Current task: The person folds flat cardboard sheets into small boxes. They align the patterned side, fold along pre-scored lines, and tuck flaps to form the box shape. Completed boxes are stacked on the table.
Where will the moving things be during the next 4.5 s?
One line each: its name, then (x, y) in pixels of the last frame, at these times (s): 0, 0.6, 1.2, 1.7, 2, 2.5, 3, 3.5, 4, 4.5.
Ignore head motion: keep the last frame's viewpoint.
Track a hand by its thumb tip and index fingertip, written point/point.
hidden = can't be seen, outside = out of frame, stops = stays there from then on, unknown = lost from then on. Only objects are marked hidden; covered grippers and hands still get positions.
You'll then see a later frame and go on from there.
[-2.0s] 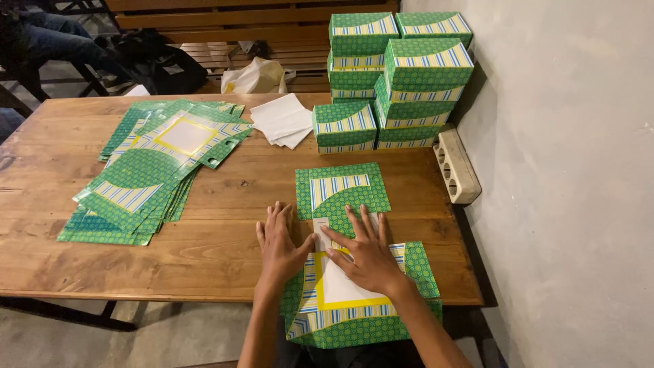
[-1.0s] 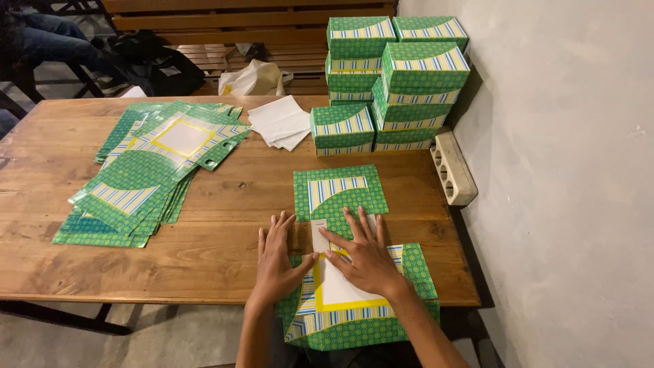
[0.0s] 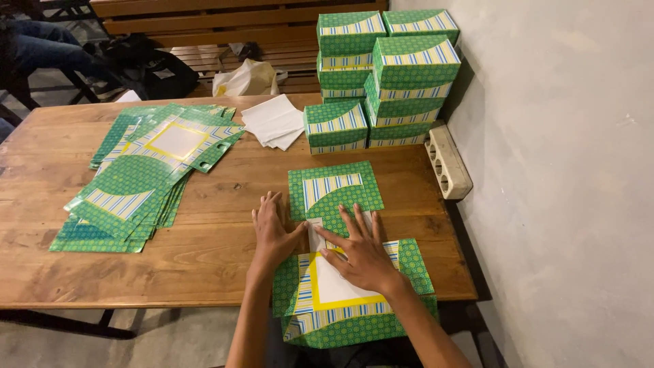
green patterned cardboard box blank: (343, 250) (348, 249) (319, 201) (330, 255) (329, 257) (340, 261) (343, 266) (346, 264) (350, 263) (342, 267)
left hand: (308, 226)/(281, 193) (334, 255)/(291, 212) (257, 194)/(252, 179) (284, 268)/(288, 259) (299, 258)/(320, 252) (316, 254)/(337, 243) (391, 270)/(370, 227) (383, 272)/(365, 223) (384, 272)/(353, 215) (382, 274)/(360, 237)
right hand: (323, 250)/(314, 231) (359, 242)/(382, 206) (385, 165)/(379, 152) (385, 239)/(377, 244) (366, 251)/(354, 258) (384, 243)/(373, 254) (414, 232)/(408, 222) (404, 234)/(404, 223) (374, 249)/(368, 218) (362, 242)/(359, 212)

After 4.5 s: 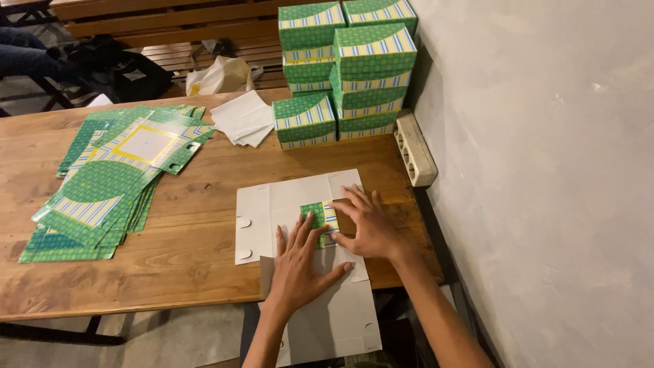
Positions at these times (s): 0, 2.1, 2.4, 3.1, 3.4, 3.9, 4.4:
right hand: (332, 235)/(328, 205) (328, 210)/(328, 191) (329, 210)/(329, 192) (331, 213)/(329, 196) (331, 232)/(330, 196) (328, 232)/(330, 196) (328, 204)/(329, 196)

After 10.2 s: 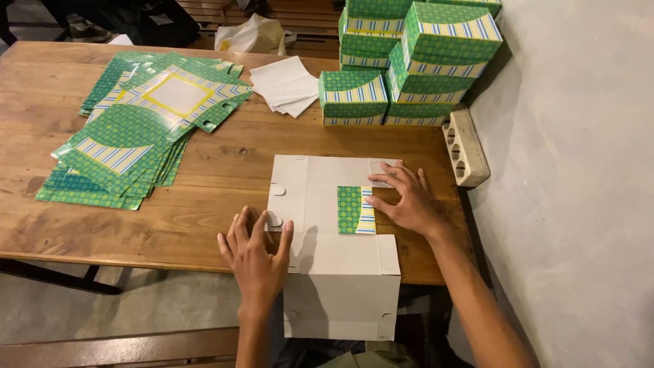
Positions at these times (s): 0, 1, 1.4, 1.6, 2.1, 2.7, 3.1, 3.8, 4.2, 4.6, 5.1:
left hand: (290, 225)/(271, 214) (286, 196)/(266, 194) (274, 177)/(273, 177) (284, 175)/(277, 166) (318, 204)/(323, 189) (306, 199)/(302, 166) (308, 230)/(304, 167) (313, 205)/(304, 162) (309, 185)/(305, 164) (306, 205)/(305, 166) (307, 234)/(306, 165)
right hand: (368, 200)/(369, 181) (367, 201)/(368, 180) (367, 200)/(369, 180) (367, 200)/(369, 179) (356, 192)/(346, 169) (334, 189)/(334, 167) stops

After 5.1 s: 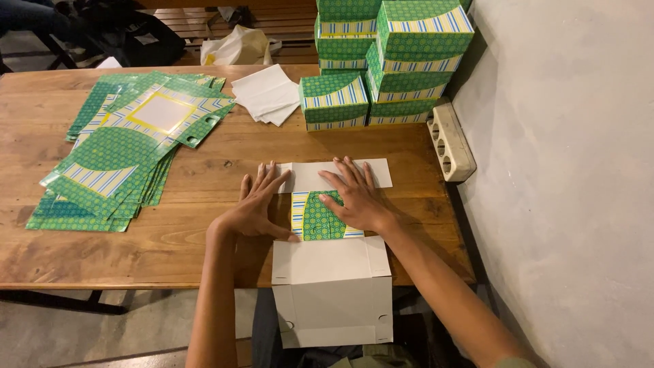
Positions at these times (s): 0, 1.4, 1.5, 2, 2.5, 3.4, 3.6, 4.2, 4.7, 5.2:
green patterned cardboard box blank: (329, 254) (328, 253) (329, 253) (328, 253) (327, 253) (334, 252) (339, 255) (296, 240) (307, 228) (326, 237)
left hand: (296, 243)/(291, 173) (303, 241)/(287, 172) (302, 245)/(290, 172) (300, 211)/(284, 170) (295, 198)/(279, 167) (311, 247)/(305, 192) (316, 247)/(311, 186) (246, 164)/(263, 178) (232, 162)/(263, 168) (244, 168)/(274, 170)
right hand: (322, 196)/(319, 175) (322, 196)/(320, 174) (322, 196)/(320, 174) (321, 196)/(320, 174) (320, 196)/(319, 174) (318, 199)/(318, 189) (317, 207)/(326, 189) (292, 191)/(297, 193) (370, 155)/(372, 154) (391, 158)/(382, 163)

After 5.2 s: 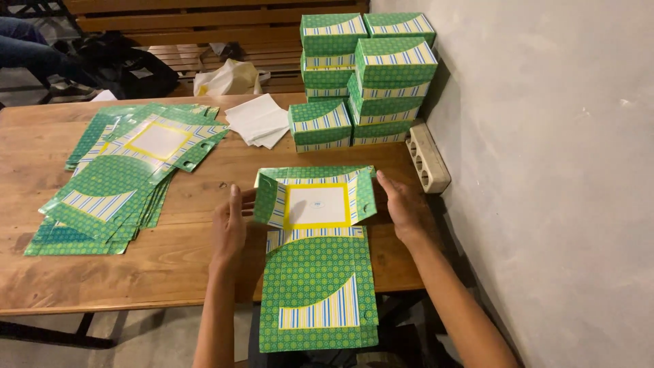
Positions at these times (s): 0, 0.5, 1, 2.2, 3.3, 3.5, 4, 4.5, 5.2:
left hand: (240, 187)/(267, 189) (299, 221)/(303, 205) (305, 228)/(301, 201) (315, 234)/(317, 211) stops
right hand: (373, 173)/(366, 179) (344, 206)/(341, 203) (339, 223)/(335, 210) (334, 192)/(332, 175) (331, 207)/(336, 179) (332, 193)/(336, 179) (333, 205)/(336, 178) (333, 227)/(334, 178) (335, 194)/(335, 181)

